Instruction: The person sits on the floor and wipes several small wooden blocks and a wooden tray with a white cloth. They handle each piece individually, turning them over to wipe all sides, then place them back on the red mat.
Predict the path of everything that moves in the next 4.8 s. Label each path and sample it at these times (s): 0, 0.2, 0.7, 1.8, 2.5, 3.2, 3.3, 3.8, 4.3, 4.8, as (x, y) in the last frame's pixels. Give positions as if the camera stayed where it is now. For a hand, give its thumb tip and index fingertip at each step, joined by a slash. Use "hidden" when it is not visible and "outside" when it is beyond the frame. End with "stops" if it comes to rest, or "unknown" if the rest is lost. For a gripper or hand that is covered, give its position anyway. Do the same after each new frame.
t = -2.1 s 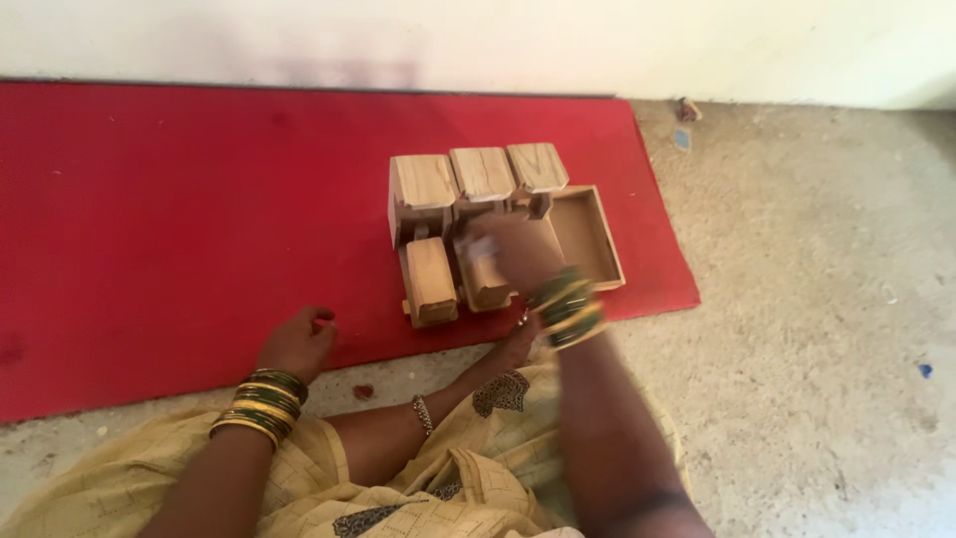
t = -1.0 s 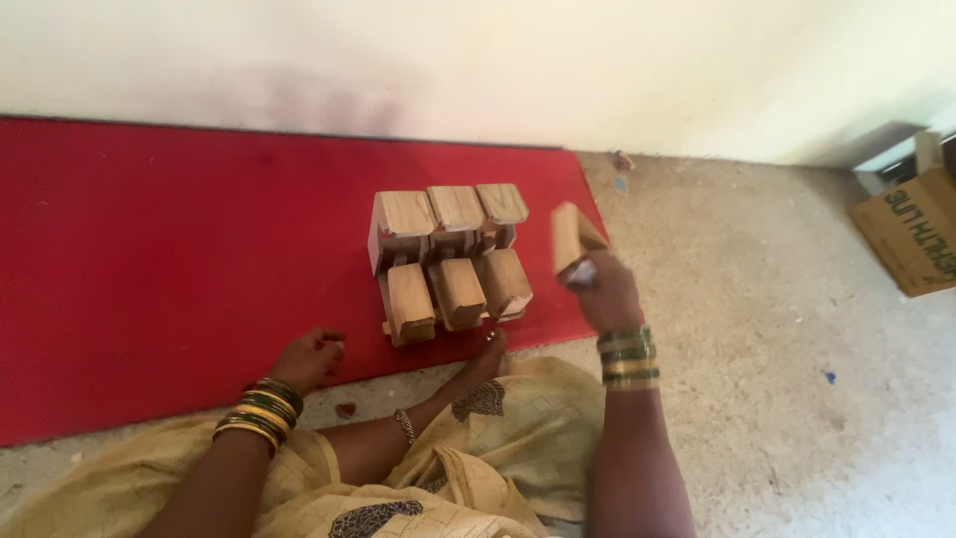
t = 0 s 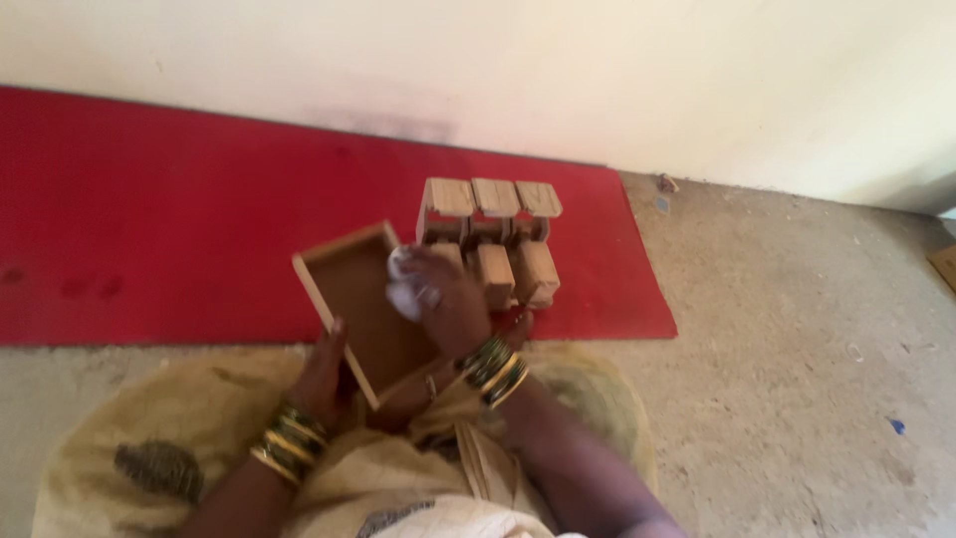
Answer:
shallow wooden tray: (370, 311) (371, 311) (411, 343) (398, 320) (382, 298) (397, 292) (410, 286) (410, 289) (401, 285) (413, 297)
small white cloth: (403, 284) (401, 281) (419, 288) (395, 330) (408, 326) (455, 289) (461, 283) (494, 257) (476, 244) (497, 280)
left hand: (372, 352)/(360, 306) (351, 331)/(360, 328) (390, 345)/(393, 336) (376, 336)/(378, 329) (361, 302)/(371, 307) (339, 294)/(381, 304) (341, 286)/(353, 292) (378, 326)/(351, 301) (372, 320)/(346, 297) (363, 307)/(362, 296)
right hand: (416, 285)/(399, 262) (406, 345)/(390, 292) (430, 297)/(425, 272) (402, 342)/(394, 323) (422, 326)/(411, 300) (409, 315)/(419, 311) (484, 272)/(474, 277) (516, 252)/(503, 253) (489, 254)/(488, 237) (501, 265)/(494, 250)

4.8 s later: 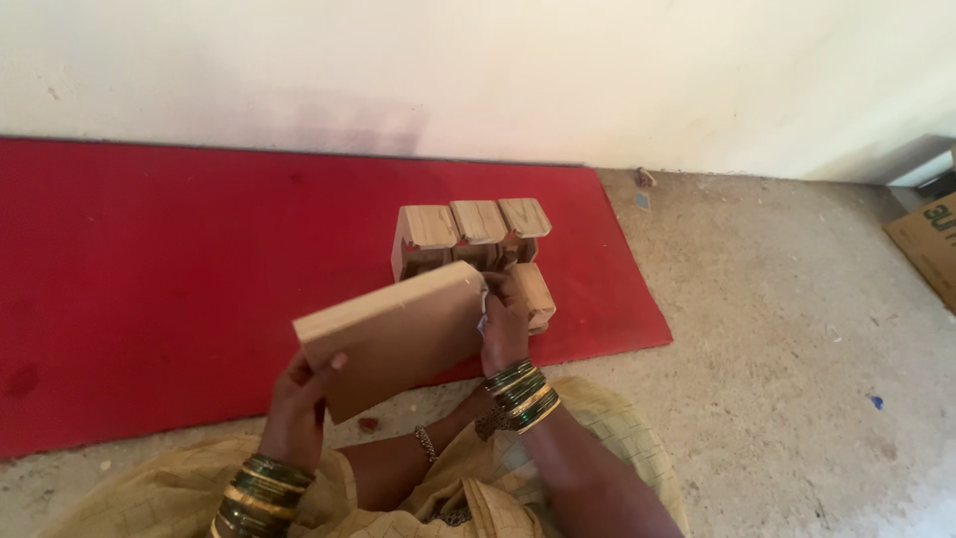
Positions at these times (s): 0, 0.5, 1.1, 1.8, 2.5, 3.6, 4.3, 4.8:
shallow wooden tray: (397, 339) (400, 342) (379, 337) (323, 356) (379, 345) (375, 342) (326, 330) (252, 319)
small white cloth: (485, 305) (340, 333) (454, 285) (406, 311) (404, 284) (452, 318) (383, 330) (392, 407)
left hand: (342, 357)/(338, 338) (290, 350)/(338, 343) (291, 343)/(316, 326) (325, 344)/(336, 340) (379, 402)/(360, 344) (374, 368)/(371, 347) (289, 339)/(307, 322) (296, 341)/(279, 334)
right hand: (488, 289)/(479, 273) (350, 417)/(324, 366) (450, 290)/(450, 283) (432, 332)/(407, 301) (415, 324)/(400, 280) (460, 299)/(455, 278) (417, 359)/(409, 347) (403, 400)/(392, 389)

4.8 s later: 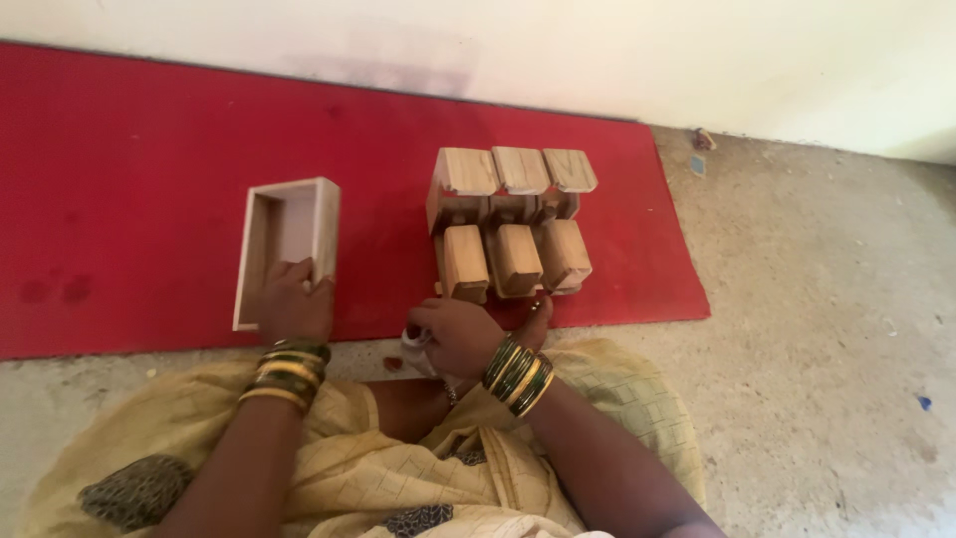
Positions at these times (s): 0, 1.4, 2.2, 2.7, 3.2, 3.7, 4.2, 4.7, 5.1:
small white cloth: (417, 351) (385, 337) (433, 341) (467, 315) (464, 237) (463, 243) (461, 301) (492, 260) (450, 263)
wooden toy tractor body: (463, 221) (463, 221) (463, 221) (463, 221) (458, 218) (444, 222) (411, 257) (439, 279) (445, 279)
left hand: (328, 278)/(312, 269) (364, 307)/(400, 318) (440, 344)/(436, 285) (390, 344)/(397, 309) (419, 349)/(425, 320) (391, 310)/(394, 296) (393, 294)/(405, 286) (405, 315)/(420, 309) (413, 313)/(425, 305)
right hand: (428, 346)/(417, 334) (405, 356)/(391, 324) (445, 380)/(429, 331) (479, 323)/(460, 311) (437, 272)/(455, 225) (441, 275)/(452, 221) (460, 305)/(452, 279) (478, 252)/(487, 251) (465, 276)/(446, 259)

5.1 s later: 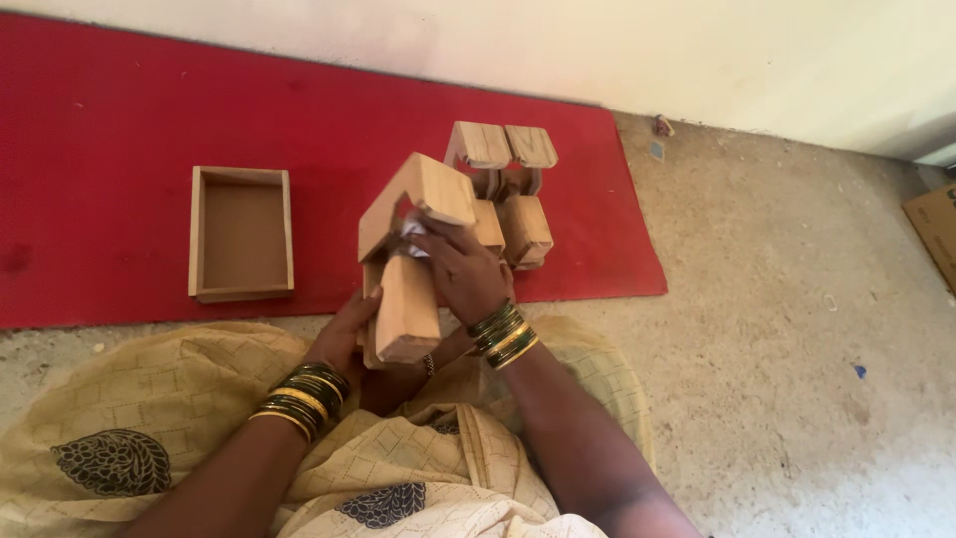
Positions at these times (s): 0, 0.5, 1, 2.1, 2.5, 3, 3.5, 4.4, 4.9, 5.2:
small white cloth: (414, 238) (410, 253) (394, 246) (395, 254) (412, 287) (417, 304) (430, 322) (425, 313) (428, 295) (429, 285)
wooden toy tractor body: (409, 254) (418, 267) (401, 253) (362, 239) (356, 232) (364, 231) (363, 229) (344, 221) (423, 253) (430, 251)
left hand: (377, 289)/(391, 284) (381, 300)/(391, 292) (367, 291)/(381, 282) (327, 284)/(351, 279) (328, 275)/(361, 269) (338, 274)/(370, 271) (334, 271)/(365, 268) (322, 266)/(365, 260) (387, 288)/(398, 268) (396, 300)/(394, 273)
right hand: (429, 251)/(410, 234) (413, 258)/(410, 232) (413, 264)/(398, 249) (401, 269)/(396, 260) (417, 286)/(408, 269) (434, 295)/(421, 283) (450, 301)/(439, 295) (435, 314)/(431, 305) (445, 274)/(488, 250) (449, 285)/(503, 256)

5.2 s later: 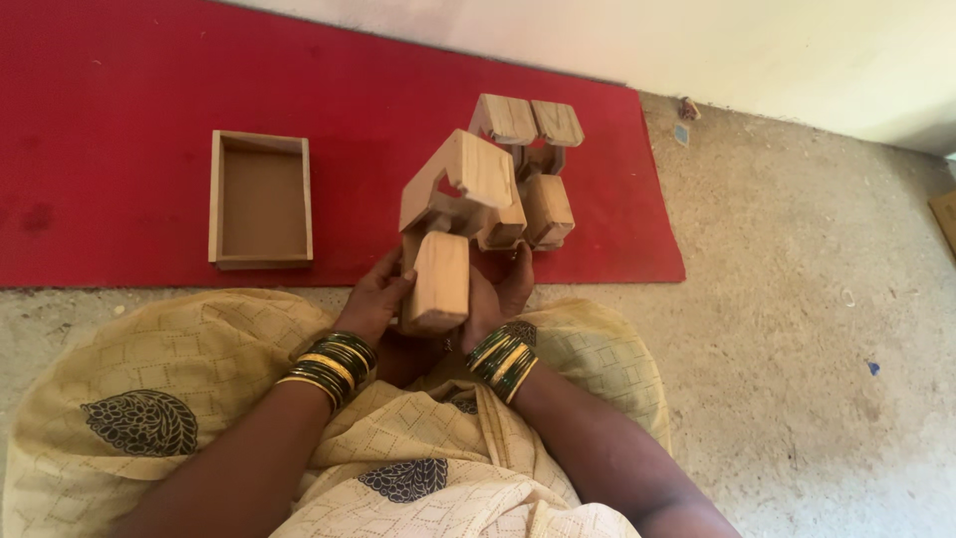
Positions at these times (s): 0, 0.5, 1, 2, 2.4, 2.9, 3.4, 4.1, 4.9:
small white cloth: (445, 264) (446, 251) (408, 272) hidden hidden (502, 189) stops
wooden toy tractor body: (448, 229) (418, 218) (355, 168) (321, 167) (316, 172) stops
wooden toy tractor body: (505, 154) (505, 154) (505, 154) (505, 154) (505, 154) (496, 172) stops
left hand: (411, 277)/(409, 249) (390, 278)/(391, 246) (346, 218)/(334, 182) (342, 232)/(310, 182) (336, 239)/(300, 190) (341, 246)/(294, 192) (332, 251)/(291, 197) (280, 253)/(267, 232) (334, 256)/(310, 196)
right hand: (465, 264)/(520, 237) (441, 250)/(426, 249) (423, 275)/(403, 267) (382, 306)/(365, 307) (378, 307)/(363, 309) (484, 209)/(498, 187) (463, 222)/(491, 174) stops

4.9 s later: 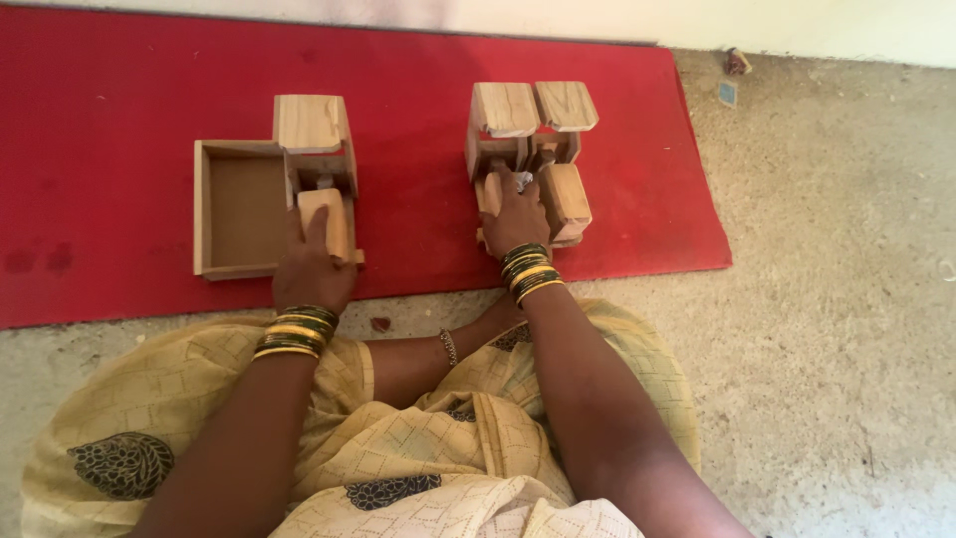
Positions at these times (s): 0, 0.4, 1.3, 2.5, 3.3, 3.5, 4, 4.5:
small white cloth: (523, 181) (520, 180) (447, 285) (433, 293) (433, 292) (422, 268) (397, 306) (442, 241)
wooden toy tractor body: (500, 164) (500, 165) (412, 264) (430, 237) (436, 236) (445, 241) (412, 227) (428, 236)
left hand: (350, 263)/(321, 204) (336, 261)/(297, 202) (385, 294)/(390, 268) (393, 275)/(411, 256) (399, 266)/(413, 247) (396, 266)/(414, 245) (355, 256)/(399, 253) (365, 256)/(405, 255)
right hand: (482, 218)/(502, 162) (481, 220)/(500, 162) (416, 317)/(435, 271) (454, 300)/(431, 283) (451, 304)/(431, 287) (429, 282)/(419, 263) (413, 341)/(404, 327) (451, 252)/(443, 236)

